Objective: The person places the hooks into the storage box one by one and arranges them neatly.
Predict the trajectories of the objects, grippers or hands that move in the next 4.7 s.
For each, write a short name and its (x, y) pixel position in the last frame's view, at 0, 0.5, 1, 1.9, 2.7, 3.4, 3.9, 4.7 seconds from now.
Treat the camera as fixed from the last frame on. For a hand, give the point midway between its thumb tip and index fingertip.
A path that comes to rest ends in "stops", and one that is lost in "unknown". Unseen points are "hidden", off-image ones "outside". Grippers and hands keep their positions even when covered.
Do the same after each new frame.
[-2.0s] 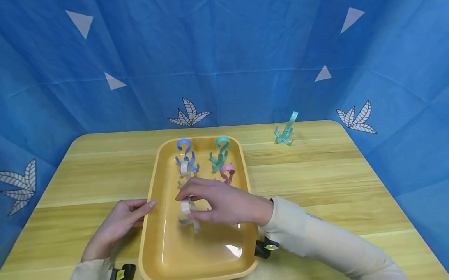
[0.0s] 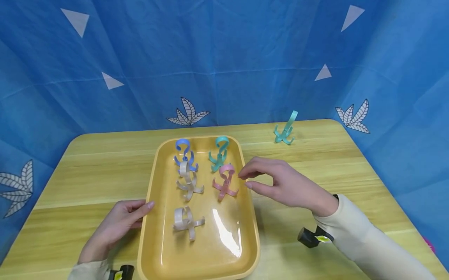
right hand: (244, 181) (261, 169) (273, 151) (293, 129) (294, 113) (292, 115) (292, 117) (290, 123)

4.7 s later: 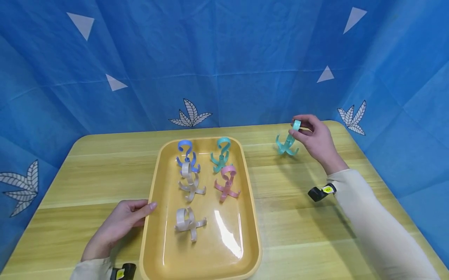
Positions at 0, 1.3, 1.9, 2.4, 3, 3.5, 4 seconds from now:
teal plastic four-prong hook: (290, 139) (288, 154) (281, 167) (275, 180) (256, 197) (238, 207) (230, 219)
right hand: (292, 125) (292, 142) (288, 155) (281, 172) (260, 187) (240, 199) (230, 211)

